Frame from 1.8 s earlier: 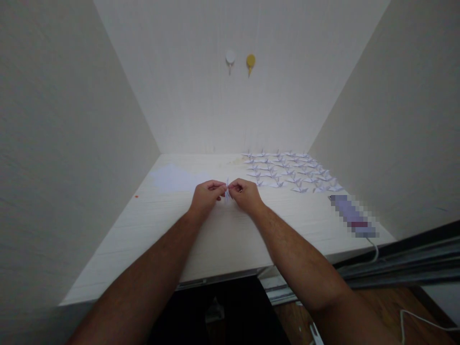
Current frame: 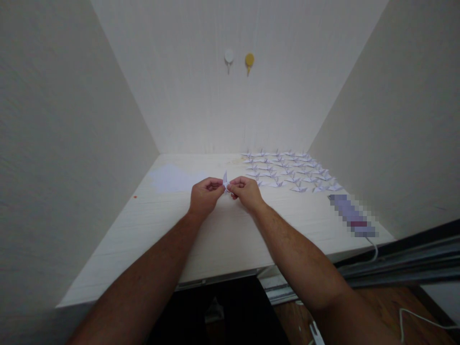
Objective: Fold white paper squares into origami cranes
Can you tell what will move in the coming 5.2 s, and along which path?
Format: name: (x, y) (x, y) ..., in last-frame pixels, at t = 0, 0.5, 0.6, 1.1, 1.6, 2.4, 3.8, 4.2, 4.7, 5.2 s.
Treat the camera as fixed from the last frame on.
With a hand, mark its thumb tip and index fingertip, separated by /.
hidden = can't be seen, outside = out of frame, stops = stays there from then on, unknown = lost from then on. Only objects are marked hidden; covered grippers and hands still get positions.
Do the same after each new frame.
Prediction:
white folded paper crane: (226, 182) (225, 183) (225, 183) (226, 186) (227, 187) (226, 191) (229, 198) (228, 198) (226, 194) (226, 191)
right hand: (226, 186)/(231, 187) (224, 187)/(230, 188) (223, 187)/(230, 189) (227, 187)/(231, 188) (228, 187)/(232, 189) (228, 188)/(229, 190) (232, 194)/(232, 192) (229, 193)/(230, 194) (227, 192)/(230, 190) (224, 191)/(229, 190)

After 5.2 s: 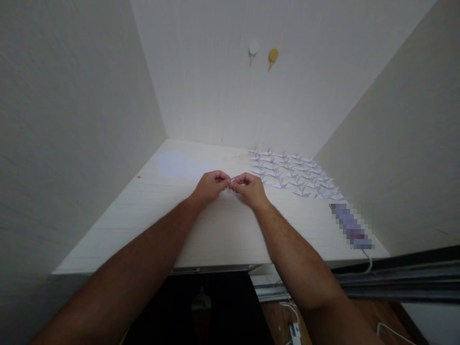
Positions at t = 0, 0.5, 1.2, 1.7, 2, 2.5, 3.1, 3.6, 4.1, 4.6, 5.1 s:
left hand: (231, 182)/(230, 182) (233, 178)/(231, 179) (231, 178)/(230, 178) (230, 179)/(229, 179) (230, 179)/(230, 179) (229, 183)/(227, 185) (231, 187)/(230, 182) (229, 177)/(226, 174) (233, 179)/(227, 179) (233, 180)/(228, 180) (230, 178)/(229, 183)
right hand: (229, 184)/(234, 184) (233, 181)/(235, 181) (232, 180)/(235, 181) (231, 180)/(233, 181) (231, 180)/(234, 181) (231, 185)/(236, 184) (233, 182)/(237, 180) (230, 180)/(233, 181) (231, 179)/(235, 179) (233, 179)/(236, 183) (234, 178)/(237, 174)

